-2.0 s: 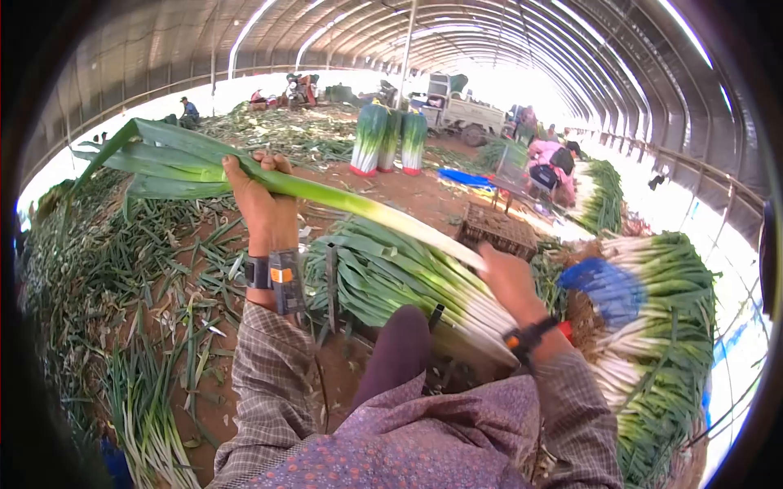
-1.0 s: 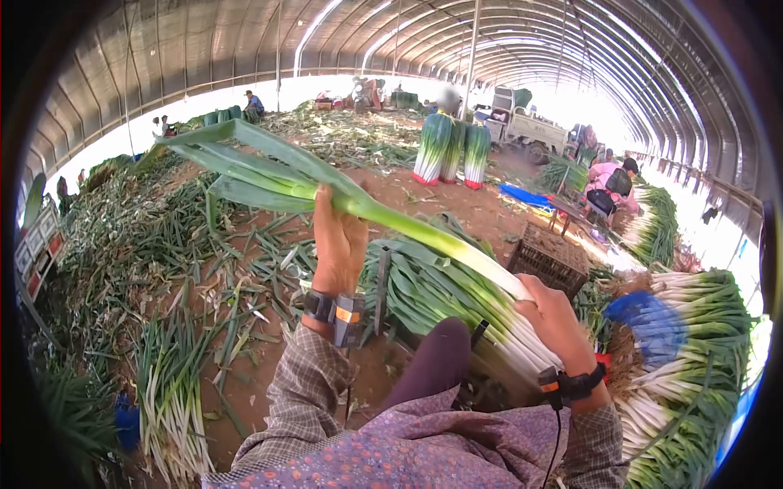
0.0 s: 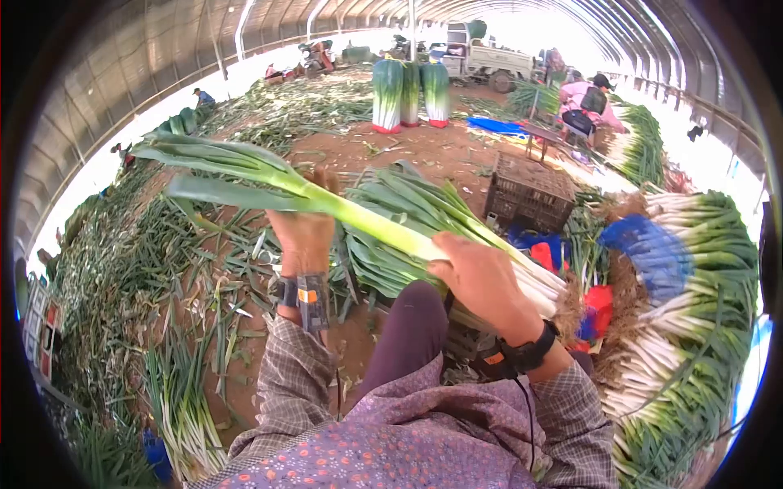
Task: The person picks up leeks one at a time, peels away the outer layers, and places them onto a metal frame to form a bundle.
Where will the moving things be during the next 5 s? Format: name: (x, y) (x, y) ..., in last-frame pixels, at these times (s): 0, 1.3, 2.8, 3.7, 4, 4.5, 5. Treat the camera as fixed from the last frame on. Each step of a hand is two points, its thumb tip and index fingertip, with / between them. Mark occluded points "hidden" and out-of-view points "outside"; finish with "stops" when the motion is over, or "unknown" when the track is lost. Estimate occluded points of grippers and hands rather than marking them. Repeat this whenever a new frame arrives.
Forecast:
long leek with white stalk and green leaves: (349, 214) (391, 249) (366, 274) (383, 284) (370, 287) (373, 264) (395, 256)
left hand: (270, 179)/(297, 175) (307, 212)/(336, 212) (283, 243)/(306, 239) (305, 248)/(332, 246) (289, 253)/(312, 252) (293, 239)/(317, 236) (321, 228)/(347, 224)
right hand: (433, 265)/(442, 247) (476, 299)/(480, 283) (469, 318)/(481, 298) (548, 365)/(555, 339) (566, 356)/(570, 336) (613, 313)/(619, 293) (454, 298)/(452, 265)

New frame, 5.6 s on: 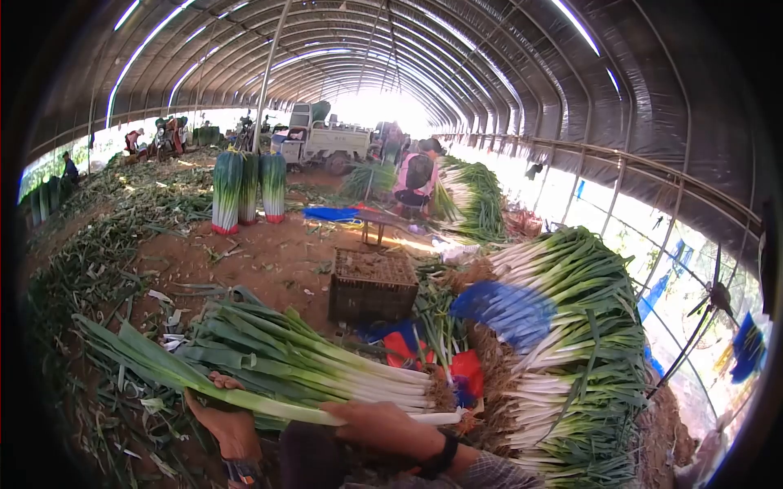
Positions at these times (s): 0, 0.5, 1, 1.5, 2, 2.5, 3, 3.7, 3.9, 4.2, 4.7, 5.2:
long leek with white stalk and green leaves: (263, 405) (305, 332) (345, 273) (321, 332) (319, 324) (305, 298) (315, 335) (323, 342) (330, 344) (335, 347) (326, 345) (329, 345)
left hand: (188, 381)/(210, 377) (232, 321)/(262, 311) (323, 337)/(319, 332) (323, 349)/(324, 342) (320, 350)/(317, 348) (318, 348)/(313, 336) (319, 348)/(314, 339) (314, 349)/(318, 338) (310, 351)/(316, 339) (309, 350)/(316, 340) (328, 343)/(319, 340) (325, 343)/(317, 341)
right hand: (341, 434)/(330, 407) (373, 374)/(364, 342) (398, 305)/(393, 282) (357, 347)/(351, 333) (358, 335)/(354, 327) (350, 323)/(347, 315) (352, 350)/(347, 340) (361, 357)/(363, 358) (375, 363)/(376, 354) (384, 368)/(385, 363) (383, 369)/(382, 365) (391, 377)/(391, 370)

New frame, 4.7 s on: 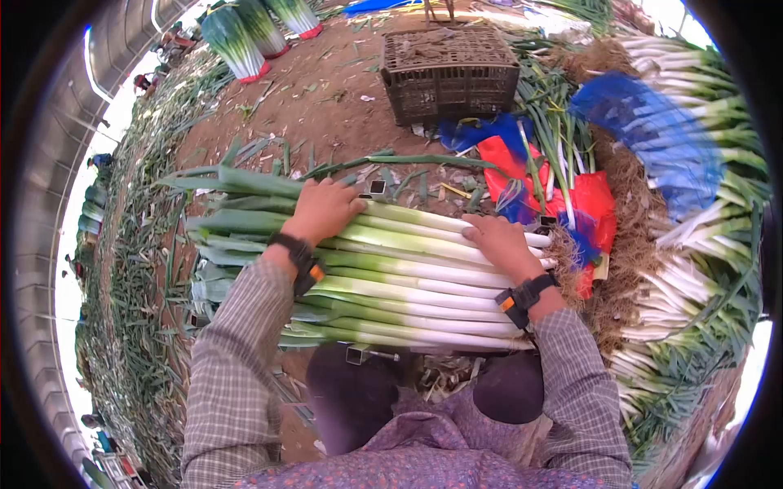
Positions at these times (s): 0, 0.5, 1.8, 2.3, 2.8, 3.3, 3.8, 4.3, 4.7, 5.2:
long leek with white stalk and green leaves: (365, 207) (367, 206) (325, 197) (322, 193) (347, 204) (361, 207) (379, 205) (366, 199) stops
left hand: (361, 209)/(348, 204) (360, 207)/(349, 201) (286, 187)/(276, 195) (259, 178)/(245, 182) (239, 203)/(237, 201) (238, 162)/(237, 143) (356, 229)/(352, 220) (361, 234)/(361, 221) stops
right hand: (467, 235)/(467, 220) (477, 260)/(478, 246) (475, 230)/(478, 223) (477, 231)/(478, 223) (479, 230)/(481, 223) (476, 230)/(479, 223) (491, 254)/(493, 246) (489, 265)/(492, 257) (475, 267)/(485, 260) (482, 246)/(493, 238)

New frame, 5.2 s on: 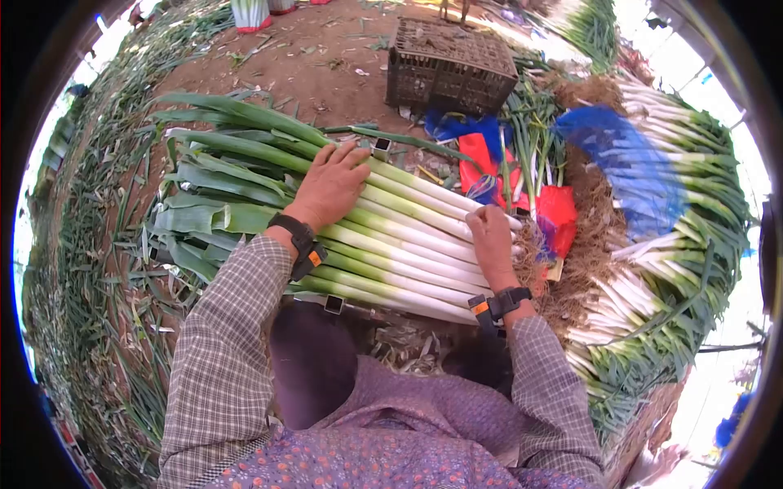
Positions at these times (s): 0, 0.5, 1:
left hand: (360, 184)/(363, 173) (362, 184)/(359, 150) (363, 179)/(362, 150)
right hand: (468, 219)/(477, 214) (459, 218)/(465, 201) (505, 229)/(509, 210)

